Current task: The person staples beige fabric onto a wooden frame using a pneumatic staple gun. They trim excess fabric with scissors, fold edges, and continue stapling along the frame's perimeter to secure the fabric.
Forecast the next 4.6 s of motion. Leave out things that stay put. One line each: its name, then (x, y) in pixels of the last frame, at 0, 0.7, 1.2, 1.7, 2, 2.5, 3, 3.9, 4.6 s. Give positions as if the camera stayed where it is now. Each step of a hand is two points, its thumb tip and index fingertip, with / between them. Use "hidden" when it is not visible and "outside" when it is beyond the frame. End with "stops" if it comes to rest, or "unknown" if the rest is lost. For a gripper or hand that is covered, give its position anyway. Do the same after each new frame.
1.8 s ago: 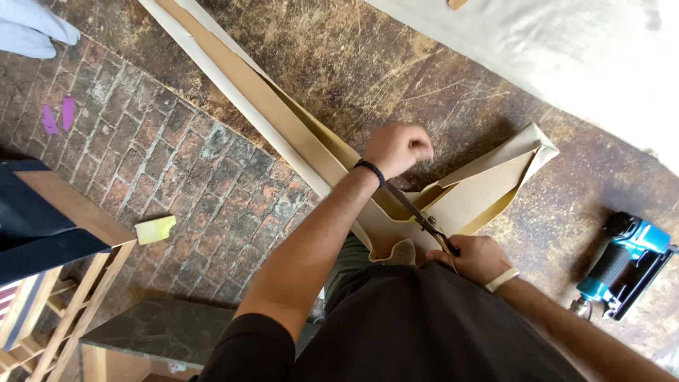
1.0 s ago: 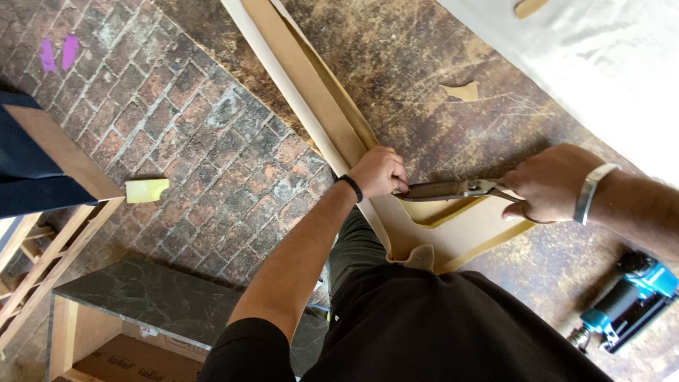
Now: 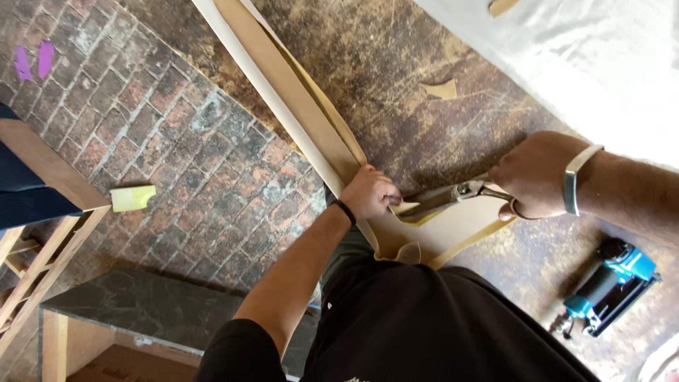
large metal scissors with brass handles: (465, 191) (478, 175) (460, 184) (476, 178) (468, 183) (497, 170) (478, 179) (455, 118) (452, 142)
wooden frame wrapped in beige fabric: (339, 157) (336, 161) (338, 164) (343, 166) (346, 167) (345, 166) (350, 170) (347, 164) (354, 165)
left hand: (386, 203)/(395, 207) (395, 199)/(397, 206) (401, 205)/(400, 208) (411, 207)/(409, 212) (415, 209)/(413, 210) (418, 209)/(412, 207) (420, 206)/(417, 208) (402, 221)/(396, 207) (412, 225)/(405, 214)
right hand: (508, 216)/(524, 190) (532, 196)/(543, 160) (516, 179)/(525, 171) (535, 185)/(541, 162) (522, 179)/(529, 168) (562, 174)/(571, 158) (542, 163)/(541, 156) (463, 158)/(470, 145) (426, 212)/(428, 207)

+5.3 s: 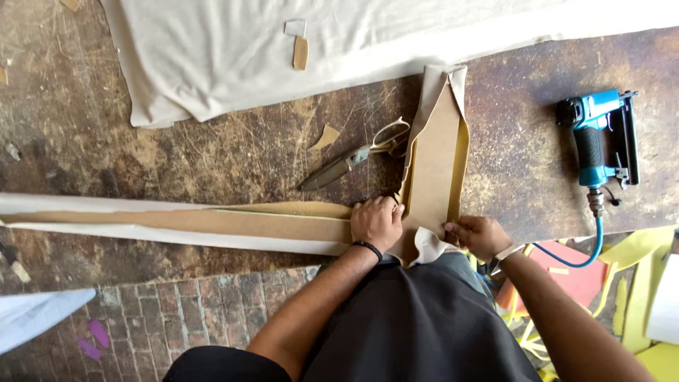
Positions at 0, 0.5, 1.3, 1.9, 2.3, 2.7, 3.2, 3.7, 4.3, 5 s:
blue pneumatic staple gun: (601, 140) (601, 140) (601, 140) (601, 140) (617, 130) (612, 163) (501, 276) (551, 237) (595, 153) (595, 153)
wooden frame wrapped in beige fabric: (318, 228) (318, 219) (328, 222) (338, 217) (353, 223) (351, 231) (357, 243) (360, 234) (353, 220) (358, 224)
left hand: (402, 203)/(393, 209) (390, 190)/(381, 192) (383, 189)/(360, 180) (434, 209)/(397, 186) (446, 220)/(416, 194) (441, 226)/(418, 198) (442, 237)/(424, 210) (441, 232)/(423, 202) (429, 231)/(410, 200) (439, 210)/(421, 217)
right hand: (449, 222)/(454, 230) (439, 218)/(439, 224) (424, 222)/(432, 231) (416, 202)/(418, 210) (543, 165)/(574, 138) (585, 181)/(594, 156) (489, 283)/(498, 274) (530, 247)/(540, 230) (446, 219)/(420, 172) (431, 203)/(436, 201)

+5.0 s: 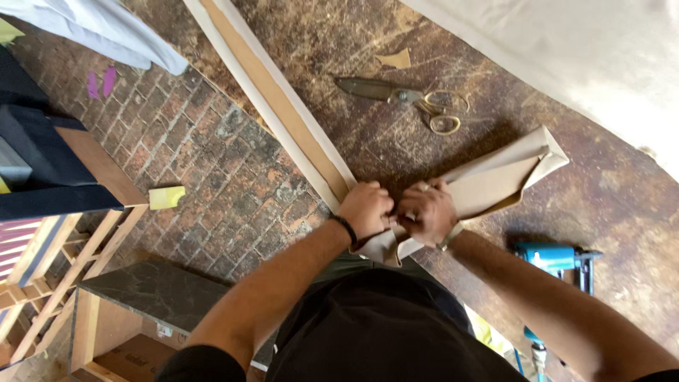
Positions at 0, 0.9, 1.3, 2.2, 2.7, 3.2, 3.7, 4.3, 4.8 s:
large metal scissors with brass handles: (403, 98) (403, 98) (403, 98) (456, 156) (423, 177) (437, 173) (449, 112) (409, 113) (409, 113)
wooden frame wrapped in beige fabric: (329, 172) (324, 173) (323, 178) (341, 159) (346, 159) (347, 160) (340, 165) (340, 172) (336, 183)
left hand: (397, 224)/(379, 216) (391, 231)/(387, 213) (389, 233)/(385, 219) (397, 190)/(398, 195) (406, 194)/(403, 194) (406, 193)/(403, 194) (411, 227)/(394, 206) (402, 224)/(397, 209) (397, 217)/(393, 215)
right hand: (395, 212)/(399, 213) (510, 287)/(562, 294) (478, 230)/(494, 215) (537, 166)/(543, 149) (497, 181)/(510, 160) (516, 162)/(518, 152) (471, 151)/(493, 139) (419, 195)/(415, 169) (414, 208)/(415, 210)

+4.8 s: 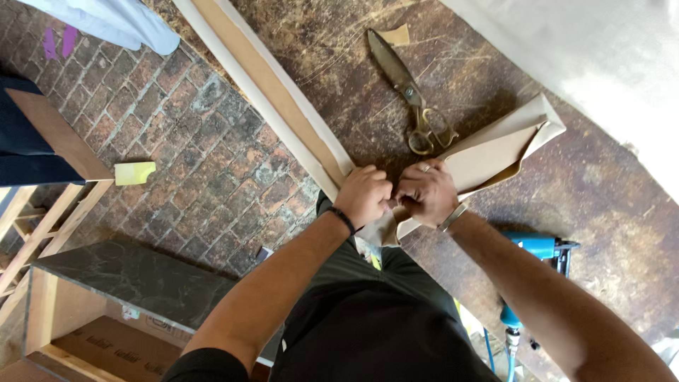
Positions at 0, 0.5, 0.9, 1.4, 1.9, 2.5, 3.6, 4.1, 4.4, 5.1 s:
blue pneumatic staple gun: (539, 265) (539, 265) (539, 265) (539, 265) (539, 265) (539, 265) (447, 223) (446, 224) (562, 251) (523, 248)
wooden frame wrapped in beige fabric: (325, 159) (325, 137) (337, 131) (335, 132) (347, 153) (353, 169) (379, 175) (382, 170) (357, 149) (319, 147)
left hand: (384, 201)/(380, 198) (389, 199)/(389, 181) (411, 188)/(398, 177) (391, 185)/(390, 187) (413, 240)/(411, 189) (417, 250)/(415, 200) (436, 253)/(439, 213) (440, 251)/(439, 215) (420, 222)/(433, 189) (393, 202)/(389, 194)
right hand: (401, 194)/(403, 195) (417, 179)/(416, 176) (414, 176)/(419, 174) (417, 194)/(411, 185) (419, 199)/(422, 193) (482, 289)/(529, 273) (453, 236)/(455, 238) (452, 239)/(457, 245) (538, 276)/(586, 263) (389, 217)/(420, 196)

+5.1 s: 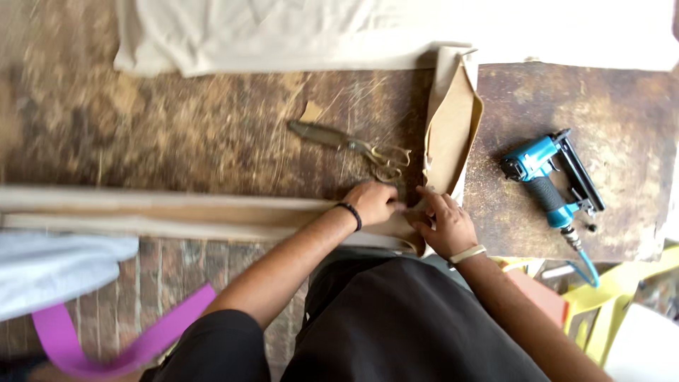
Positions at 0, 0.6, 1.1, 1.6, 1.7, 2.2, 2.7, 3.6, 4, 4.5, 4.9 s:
blue pneumatic staple gun: (552, 178) (552, 178) (552, 178) (552, 178) (529, 157) (409, 231) (386, 236) (513, 190) (519, 162) (522, 99) (522, 99)
wooden frame wrapped in beige fabric: (313, 220) (308, 217) (309, 218) (296, 212) (298, 207) (307, 215) (311, 213) (308, 214) (323, 231) (317, 239) (312, 239)
left hand: (403, 208)/(393, 204) (389, 203)/(385, 205) (393, 215)/(387, 212) (378, 214)/(377, 207) (379, 215)/(378, 212) (388, 231)/(384, 224) (389, 239)/(386, 226) (389, 229)/(390, 220) (423, 209)/(391, 199) (390, 216)/(381, 222) (393, 211)/(381, 220)
right hand: (412, 221)/(419, 187) (408, 239)/(403, 208) (400, 216)/(397, 205) (487, 172)/(503, 149) (499, 195)/(540, 154) (428, 244)/(435, 243) (406, 246)/(412, 249) (508, 214)/(531, 192) (493, 175)/(497, 147) (394, 195)/(383, 194) (373, 190)/(375, 192)

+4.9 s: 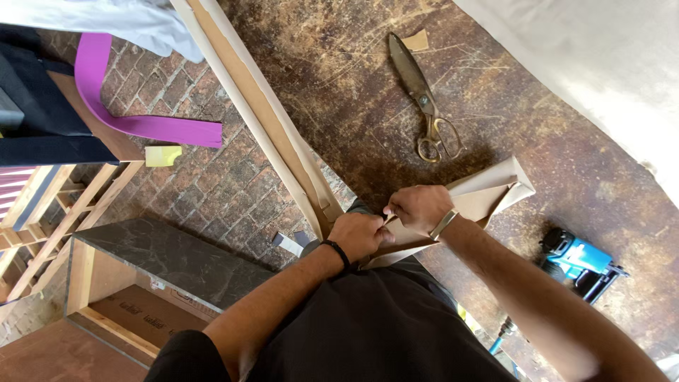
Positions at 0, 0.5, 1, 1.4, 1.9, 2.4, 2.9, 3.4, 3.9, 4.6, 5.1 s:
blue pneumatic staple gun: (573, 271) (573, 271) (573, 271) (573, 271) (563, 307) (447, 253) (417, 231) (414, 238) (441, 261) (530, 342) (530, 342)
wooden frame wrapped in beige fabric: (315, 193) (317, 192) (311, 191) (319, 177) (337, 175) (344, 174) (356, 178) (362, 173) (357, 162) (331, 180) (307, 174)
left hand: (390, 236)/(375, 233) (387, 217)/(382, 221) (380, 244)/(376, 229) (393, 224)/(384, 226) (416, 222)/(421, 223) (423, 218)/(429, 221) (424, 231)/(434, 226) (424, 224)/(426, 227) (429, 215)/(436, 219) (443, 194)/(452, 196) (479, 181)/(483, 210)
right hand: (394, 206)/(395, 210) (394, 212)/(391, 210) (398, 219)/(396, 218) (401, 226)/(396, 223) (509, 332)/(563, 334) (453, 277)/(465, 272) (430, 251)/(436, 261) (420, 258)/(428, 265) (437, 272)/(445, 281) (493, 269)/(544, 260) (486, 208)/(522, 210)

